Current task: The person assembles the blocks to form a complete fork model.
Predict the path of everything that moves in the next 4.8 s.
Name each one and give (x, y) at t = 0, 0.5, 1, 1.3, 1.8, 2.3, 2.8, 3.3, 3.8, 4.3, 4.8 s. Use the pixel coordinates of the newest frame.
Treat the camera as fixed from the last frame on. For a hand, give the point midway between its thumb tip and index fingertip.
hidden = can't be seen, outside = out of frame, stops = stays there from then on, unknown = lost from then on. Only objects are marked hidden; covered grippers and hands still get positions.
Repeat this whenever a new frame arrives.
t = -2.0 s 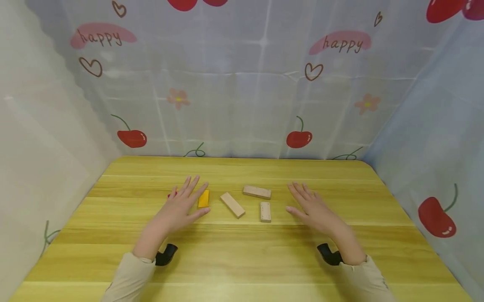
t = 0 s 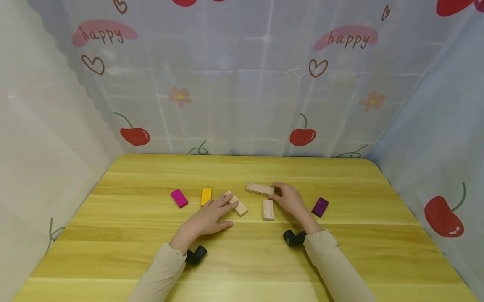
long wooden block: (261, 190) (267, 188) (269, 214) (264, 234) (261, 243) (260, 245) stops
right hand: (272, 191) (278, 184) (277, 200) (268, 217) (262, 226) (258, 234) (258, 238) (258, 242) stops

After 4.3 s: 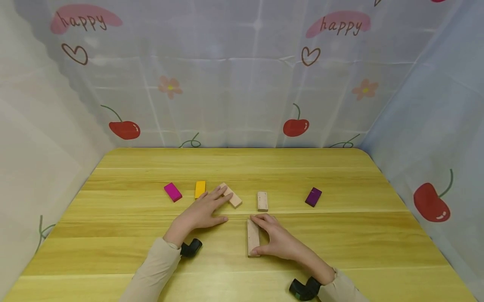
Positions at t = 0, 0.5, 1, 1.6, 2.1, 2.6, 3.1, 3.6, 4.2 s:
long wooden block: (231, 195) (231, 195) (231, 195) (230, 195) (229, 195) (229, 196) (230, 197) (236, 199) (249, 211)

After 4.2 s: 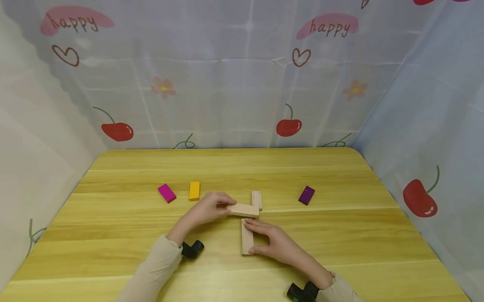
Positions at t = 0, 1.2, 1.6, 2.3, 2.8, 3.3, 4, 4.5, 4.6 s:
left hand: (237, 208) (238, 214) (238, 214) (248, 225) (248, 228) (249, 230) unknown

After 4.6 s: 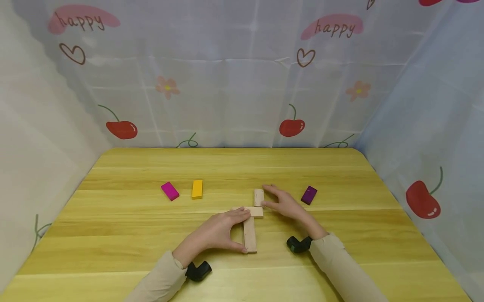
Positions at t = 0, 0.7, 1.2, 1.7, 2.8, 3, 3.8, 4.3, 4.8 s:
short wooden block: (259, 198) (259, 197) (260, 196) (267, 194) (255, 255) (253, 261) stops
right hand: (264, 194) (262, 194) (265, 192) (272, 189) (258, 247) (256, 252) (255, 252) (256, 245) (254, 241)

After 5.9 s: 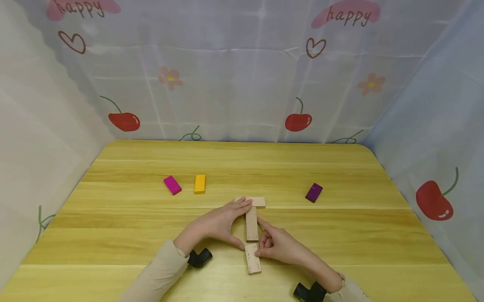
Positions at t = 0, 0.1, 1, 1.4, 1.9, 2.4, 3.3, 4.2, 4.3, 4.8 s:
purple block: (314, 193) (314, 193) (314, 193) (314, 193) (314, 193) (314, 193) (314, 193) (316, 191) (315, 191) (297, 189)
right hand: (257, 234) (257, 234) (256, 243) (257, 246) (257, 245) (266, 233) (319, 181) (318, 189) (317, 189) (301, 185)

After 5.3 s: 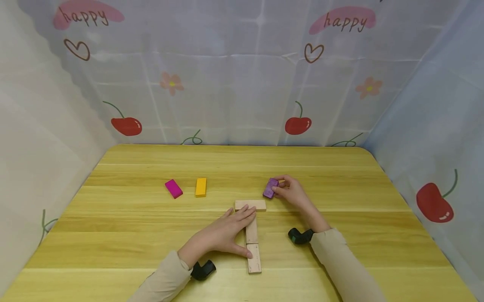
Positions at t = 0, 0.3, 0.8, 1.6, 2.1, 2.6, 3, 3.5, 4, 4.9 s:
yellow block: (200, 187) (200, 187) (200, 187) (200, 187) (200, 187) (200, 187) (200, 187) (201, 186) (206, 185) (250, 187)
right hand: (275, 184) (272, 183) (271, 185) (270, 194) (258, 233) (252, 243) stops

